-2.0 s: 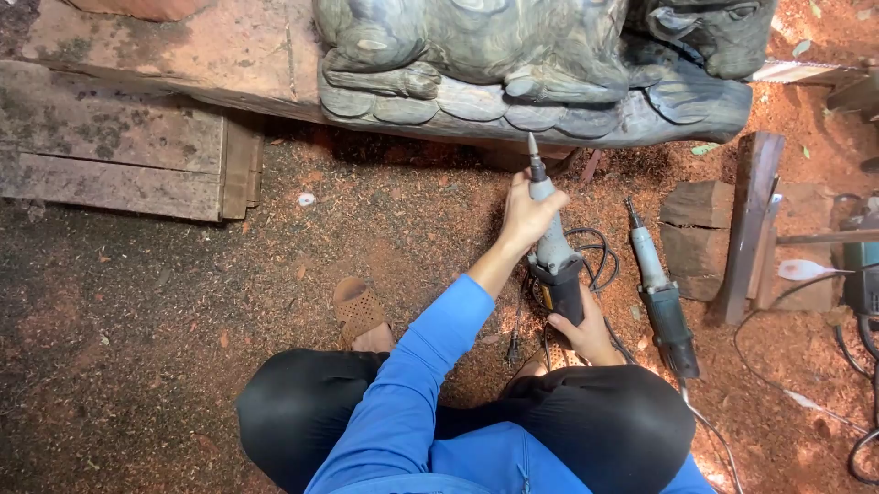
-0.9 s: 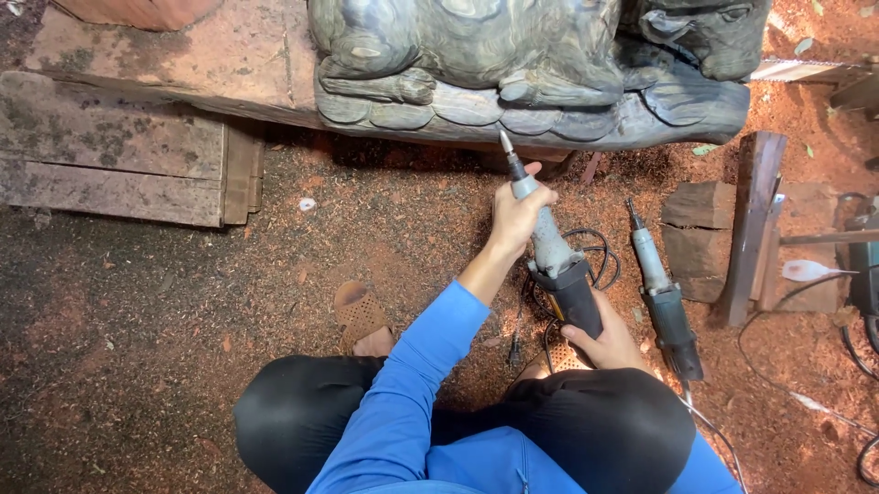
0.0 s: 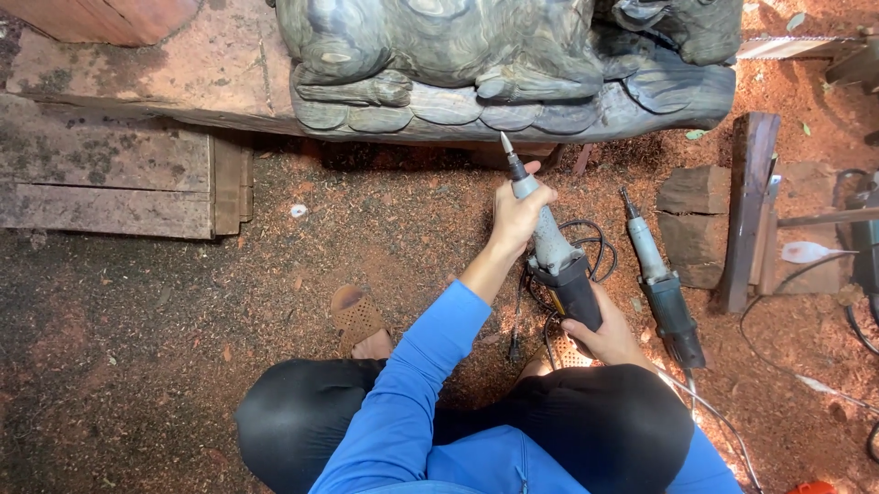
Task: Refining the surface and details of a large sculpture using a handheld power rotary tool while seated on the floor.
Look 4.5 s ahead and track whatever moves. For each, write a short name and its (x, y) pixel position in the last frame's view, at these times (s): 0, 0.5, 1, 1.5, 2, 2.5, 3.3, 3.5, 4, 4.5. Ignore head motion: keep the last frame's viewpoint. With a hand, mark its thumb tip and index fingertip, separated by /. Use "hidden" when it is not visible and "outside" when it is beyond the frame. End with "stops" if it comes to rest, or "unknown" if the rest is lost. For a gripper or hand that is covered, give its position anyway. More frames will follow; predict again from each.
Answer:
grey and black rotary grinder with orange label: (555, 257) (571, 257) (574, 258) (571, 259) (580, 258) (582, 260) (611, 264) (622, 266) (654, 268) (641, 267)
left hand: (559, 197)/(548, 172) (580, 199)/(565, 168) (579, 197)/(562, 163) (569, 196)/(559, 166) (584, 198)/(574, 182) (585, 198)/(579, 190) (622, 207)/(611, 192) (634, 204)/(620, 183) (675, 206)/(654, 183) (673, 207)/(662, 186)
right hand: (561, 326)/(576, 281) (571, 328)/(585, 287) (575, 325)/(591, 288) (576, 324)/(593, 279) (582, 326)/(596, 287) (579, 326)/(595, 287) (603, 330)/(620, 291) (613, 331)/(631, 295) (628, 334)/(651, 295) (619, 331)/(640, 294)

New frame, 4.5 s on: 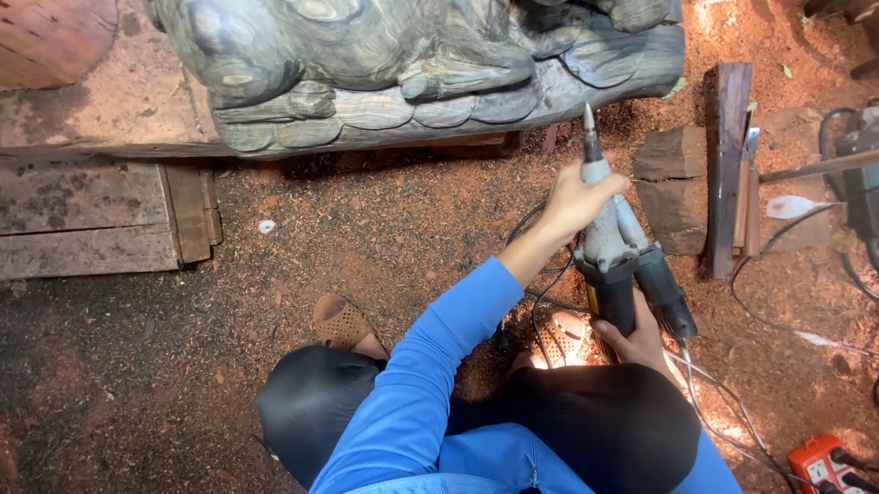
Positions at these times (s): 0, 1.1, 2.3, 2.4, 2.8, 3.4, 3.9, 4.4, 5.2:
grey and black rotary grinder with orange label: (606, 251) (433, 261) (306, 306) (313, 305) (305, 319) (270, 319) (295, 310) (317, 293) (411, 292)
grey-green carved animal sculpture: (423, 55) (423, 55) (473, 12) (463, 15) (401, 31) (397, 35) (422, 56) (431, 64) (390, 89)
left hand: (628, 186)/(618, 163) (376, 204)/(380, 182) (216, 275)/(208, 271) (227, 271)/(218, 266) (227, 277)/(222, 261) (182, 296)/(174, 279) (202, 285)/(194, 268) (231, 261)/(226, 250) (338, 236)/(332, 232)
right hand: (590, 319)/(610, 276) (493, 317)/(474, 283) outside unknown

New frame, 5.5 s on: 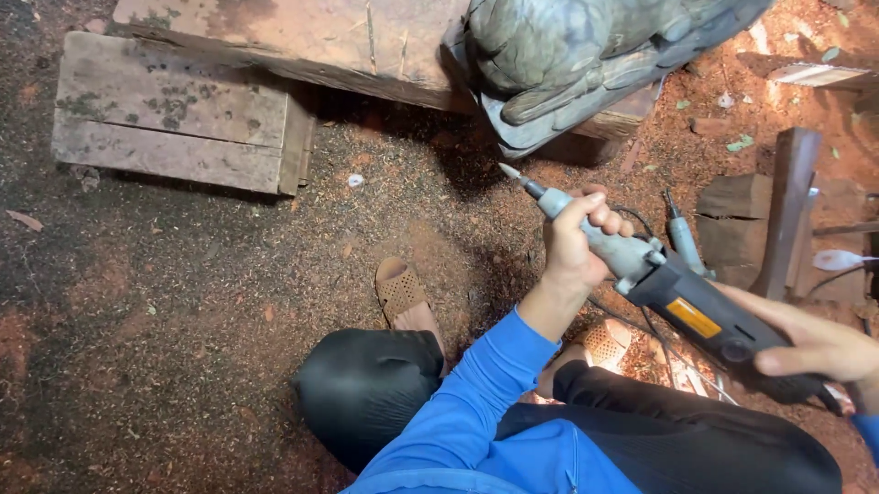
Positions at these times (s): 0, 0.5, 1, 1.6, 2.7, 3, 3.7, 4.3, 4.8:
grey and black rotary grinder with orange label: (652, 274) (589, 302) (537, 282) (541, 272) (584, 264) (620, 251) (590, 219) (604, 202) (597, 214)
left hand: (599, 196)/(597, 191) (588, 196)/(590, 197) (528, 178)/(540, 190) (534, 172)/(544, 142) (561, 165)/(561, 133) (595, 159)/(600, 130) (564, 118)/(574, 100) (581, 101)/(586, 87) (621, 100)/(613, 86)
right hand: (752, 358)/(698, 286) (624, 433)/(654, 333) (550, 394)/(586, 315) (551, 384)/(587, 309) (614, 367)/(640, 294) (647, 352)/(677, 270) (613, 320)/(635, 245) (626, 298)/(643, 229) (586, 308)/(613, 244)

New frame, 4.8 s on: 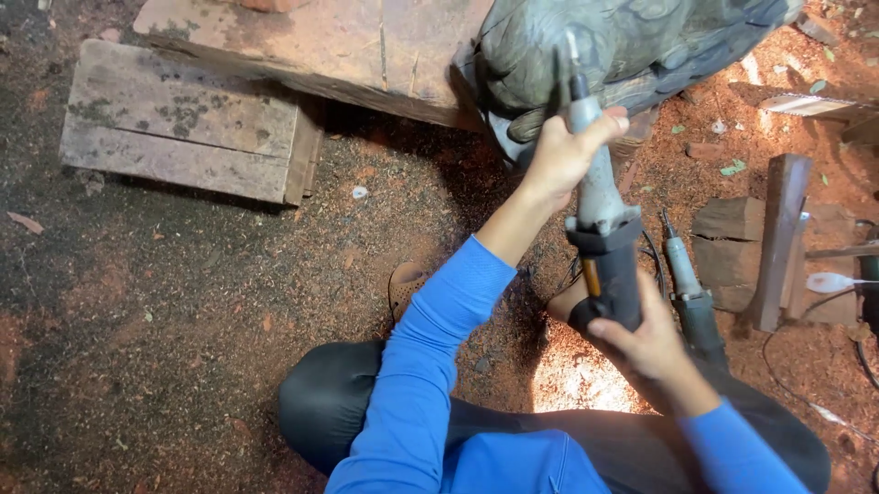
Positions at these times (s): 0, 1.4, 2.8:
grey and black rotary grinder with orange label: (604, 231) (601, 197) (557, 245)
left hand: (631, 122)/(621, 109) (595, 76)/(597, 77) (573, 133)/(555, 140)
right hand: (592, 323)/(619, 261) (654, 332)/(628, 234) (573, 365)/(574, 272)

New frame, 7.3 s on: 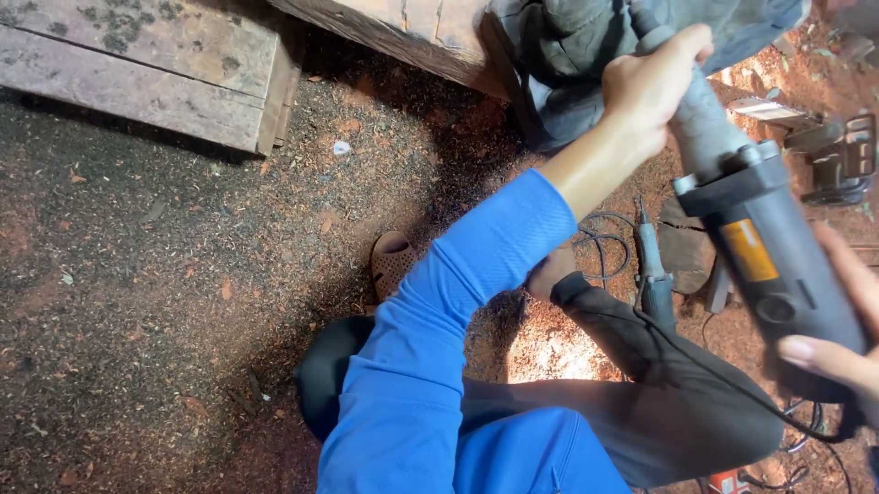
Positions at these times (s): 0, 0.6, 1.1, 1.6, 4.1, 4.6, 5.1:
grey and black rotary grinder with orange label: (733, 185) (664, 230) (664, 228) (662, 222) (793, 144) (772, 176) (747, 199)
left hand: (707, 53)/(698, 67) (663, 106)/(649, 116) (650, 112)/(641, 99) (638, 112)/(627, 107) (739, 22)/(715, 39) (718, 62)/(699, 75) (727, 74)/(704, 90)
right hand: (791, 346)/(821, 229) (687, 358)/(720, 268) (694, 359)/(725, 266) (700, 355)/(727, 260) unknown

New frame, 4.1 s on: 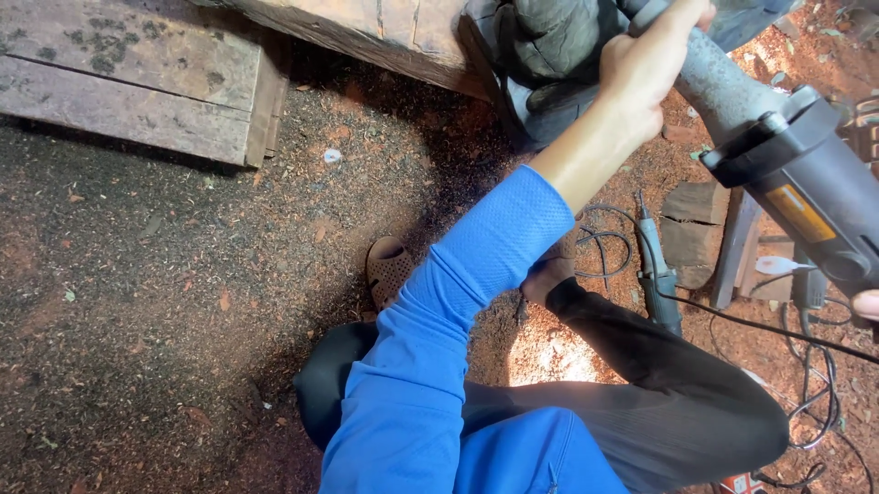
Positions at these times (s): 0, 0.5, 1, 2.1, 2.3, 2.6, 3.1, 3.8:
grey and black rotary grinder with orange label: (772, 144) (749, 179) (729, 201) (587, 293) (572, 289) (553, 289) (558, 293) (687, 344)
left hand: (708, 20)/(688, 37) (686, 63)/(672, 76) (697, 75)/(677, 91) (570, 192)/(571, 187) (560, 190)/(573, 154) (561, 186)/(565, 161) (578, 194)/(562, 160) (642, 242)/(672, 222)

